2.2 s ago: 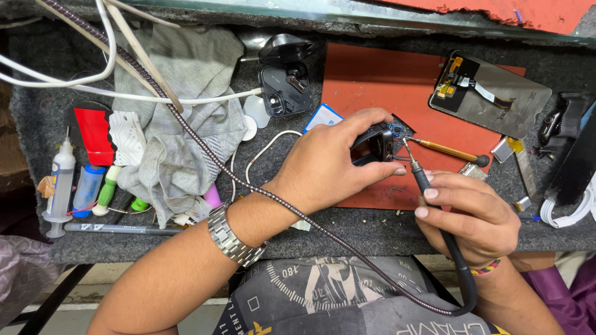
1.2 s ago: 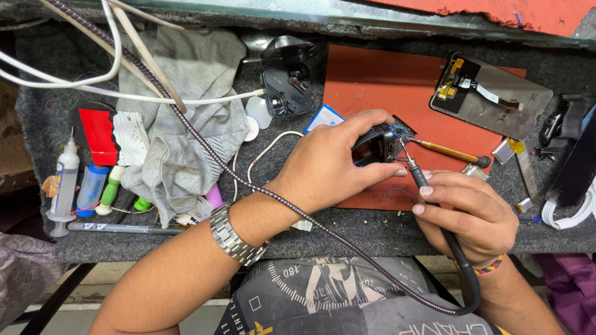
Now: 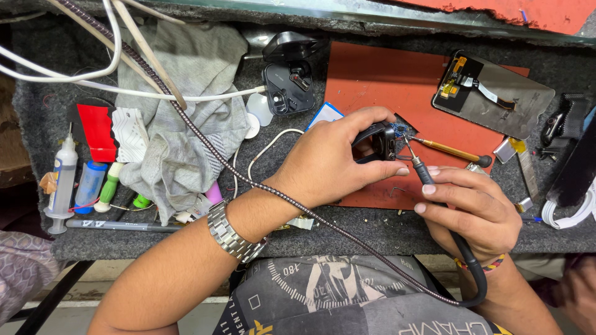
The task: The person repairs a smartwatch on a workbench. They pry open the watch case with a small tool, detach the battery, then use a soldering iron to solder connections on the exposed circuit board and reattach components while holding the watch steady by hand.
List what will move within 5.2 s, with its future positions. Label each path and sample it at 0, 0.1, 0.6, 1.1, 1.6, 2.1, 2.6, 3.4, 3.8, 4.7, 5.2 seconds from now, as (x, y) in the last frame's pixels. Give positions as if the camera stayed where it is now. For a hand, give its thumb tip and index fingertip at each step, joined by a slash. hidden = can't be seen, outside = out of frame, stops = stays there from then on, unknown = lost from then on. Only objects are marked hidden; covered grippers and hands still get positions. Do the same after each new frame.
black soldering iron: (433, 191) (433, 191) (432, 190) (479, 188) (495, 180) (551, 193) (584, 225) (585, 223) outside (537, 212) (498, 199)
opened black smartwatch: (385, 143) (385, 143) (385, 142) (385, 143) (371, 154) (366, 157) stops
small silver battery with yellow tape and wire leads: hidden hidden hidden hidden hidden hidden hidden hidden hidden (483, 192) (420, 184)
left hand: (402, 171)/(392, 123) (400, 172)/(391, 125) (402, 171)/(393, 126) (402, 174)/(392, 125) (380, 180)/(356, 126) (363, 185)/(355, 140) (359, 189)/(361, 128) (375, 185)/(376, 126) (386, 178)/(396, 104) (403, 180)/(420, 145) (409, 195)/(418, 179)
right hand: (418, 203)/(422, 203) (417, 201)/(421, 204) (418, 203)/(421, 204) (457, 183)/(469, 201) (469, 175)/(492, 190) (513, 196)/(548, 205) (586, 210)/outside outside/(582, 203) outside (482, 195)/(531, 212) (453, 198)/(493, 210)

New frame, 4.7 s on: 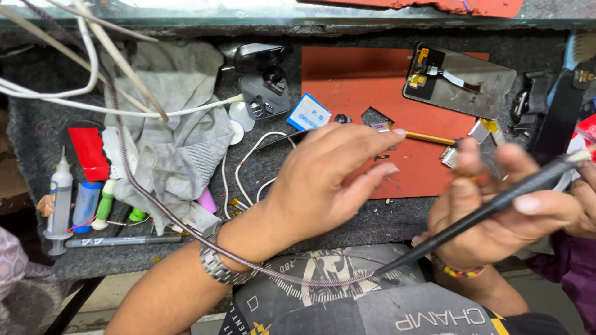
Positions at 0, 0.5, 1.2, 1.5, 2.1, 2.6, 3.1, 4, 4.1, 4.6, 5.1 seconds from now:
black soldering iron: (521, 189) (481, 180) (526, 164) (535, 119) (446, 49) (430, 49) (417, 52) (426, 46) (427, 46) (425, 50) (421, 52)
small silver battery with yellow tape and wire leads: (468, 176) (404, 173) (360, 132) (338, 35) outside hidden hidden (322, 18) (319, 20) stops
left hand: (388, 171)/(398, 134) (395, 185)/(403, 169) (369, 143)/(365, 123) (338, 50)/(328, 31) (332, 17)/outside (333, 21)/(325, 5) (334, 23)/(325, 4) (333, 21)/outside (330, 20)/outside (330, 18)/outside (331, 19)/outside
right hand: (469, 179)/(516, 190) (439, 183)/(478, 190) (538, 231)/(525, 174) (581, 172)/(526, 105) (416, 56)/(440, 46) (407, 49)/(423, 44) (396, 53)/(407, 50) (405, 48)/(414, 50) (406, 48)/(416, 51) (403, 54)/(412, 53) (401, 54)/(404, 55)

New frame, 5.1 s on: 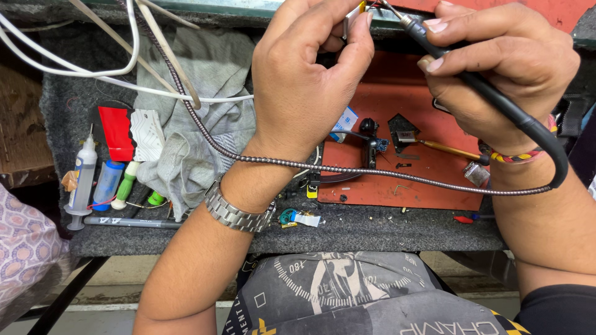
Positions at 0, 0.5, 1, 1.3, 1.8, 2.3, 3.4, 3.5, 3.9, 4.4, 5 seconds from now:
black soldering iron: (455, 62) (490, 63) (534, 182) (490, 195) (418, 176) (419, 177) (432, 166) (428, 159) (417, 165) (412, 171) (435, 171)
opened black smartwatch: (370, 154) (370, 154) (370, 154) (370, 154) (370, 154) (370, 154) (370, 154) (370, 154) (367, 159) (363, 167) (368, 169)
small silver battery with yellow tape and wire leads: (353, 19) (352, 24) (373, 158) (365, 159) (369, 164) hidden hidden hidden hidden hidden (366, 161)
left hand: (368, 20)/outside (360, 36)/(351, 14) (370, 170)/(375, 157) (362, 167)/(360, 156) (364, 175)/(367, 160) (366, 180)/(382, 157) (347, 147)/(368, 120) (343, 161)/(356, 146) (345, 167)/(353, 144) (336, 178)/(337, 167) (360, 173)/(374, 151)
right hand: (434, 62)/(437, 64) (463, 67)/(491, 62) (512, 190)/(527, 195) (479, 199)/(497, 193) (391, 185)/(396, 173) (392, 184)/(399, 175) (396, 171)/(414, 161) (395, 169)/(413, 156) (385, 172)/(404, 159) (381, 177)/(399, 167) (396, 176)/(422, 168)

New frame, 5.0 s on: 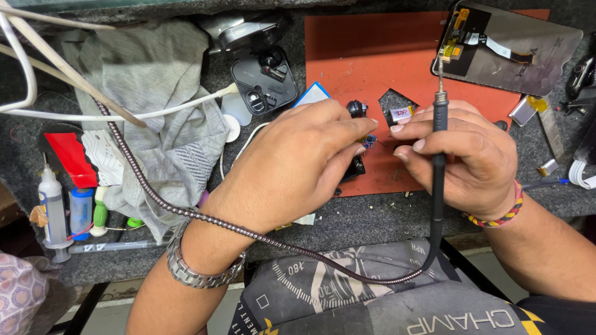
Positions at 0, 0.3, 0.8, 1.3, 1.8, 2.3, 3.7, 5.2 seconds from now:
black soldering iron: (440, 141) (459, 152) (496, 150) (459, 156) (442, 170) (472, 164) (443, 195) (445, 198)
opened black smartwatch: (358, 161) (360, 162) (369, 151) hidden hidden hidden hidden hidden
small silver battery with yellow tape and wire leads: (360, 140) (364, 144) (370, 151) (377, 158) (367, 153) hidden hidden hidden
left hand: (355, 154)/(369, 127) (351, 161)/(371, 131) (362, 164)/(379, 132) (374, 173)/(393, 142) (363, 168)/(381, 138) (363, 174)/(375, 145) stops
right hand: (397, 150)/(424, 140) (414, 178)/(442, 153) (486, 176)/(479, 151) (410, 161)/(447, 161) (401, 175)/(433, 174) (529, 213)/(453, 162) (420, 188)/(438, 186) (420, 191)/(437, 190)

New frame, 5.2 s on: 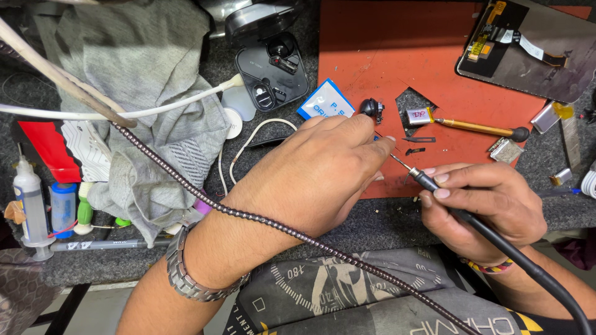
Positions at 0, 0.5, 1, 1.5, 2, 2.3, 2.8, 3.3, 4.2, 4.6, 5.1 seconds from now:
black soldering iron: (449, 200) (448, 198) (441, 203) (438, 202) (438, 204) (437, 204) (436, 205) (434, 205) (449, 209) (452, 198) (446, 200)
right hand: (423, 192)/(442, 191) (424, 188)/(442, 188) (416, 200)/(431, 205) (414, 199)/(426, 205) (414, 200)/(425, 205) (414, 200)/(425, 205) (413, 204)/(423, 207) (413, 204)/(422, 208) (421, 200)/(445, 207) (431, 190)/(463, 194) (421, 191)/(455, 196)

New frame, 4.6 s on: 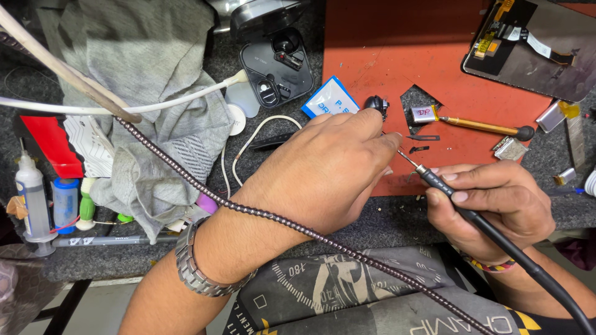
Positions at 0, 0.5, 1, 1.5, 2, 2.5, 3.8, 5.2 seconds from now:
black soldering iron: (454, 197) (449, 199) (449, 198) (449, 198) (447, 200) (445, 198) (437, 191) (429, 195)
left hand: (379, 168)/(393, 142) (375, 171)/(392, 142) (378, 169)/(393, 142) (378, 167)/(393, 142) (376, 170)/(392, 144) (378, 169)/(391, 144) (366, 164)/(378, 141) (362, 161)/(372, 137)
right hand: (433, 189)/(466, 193) (424, 190)/(458, 194) (424, 191)/(457, 194) (424, 191)/(457, 195) (422, 193)/(456, 198) (420, 191)/(451, 197) (414, 184)/(436, 184) (412, 191)/(431, 187)

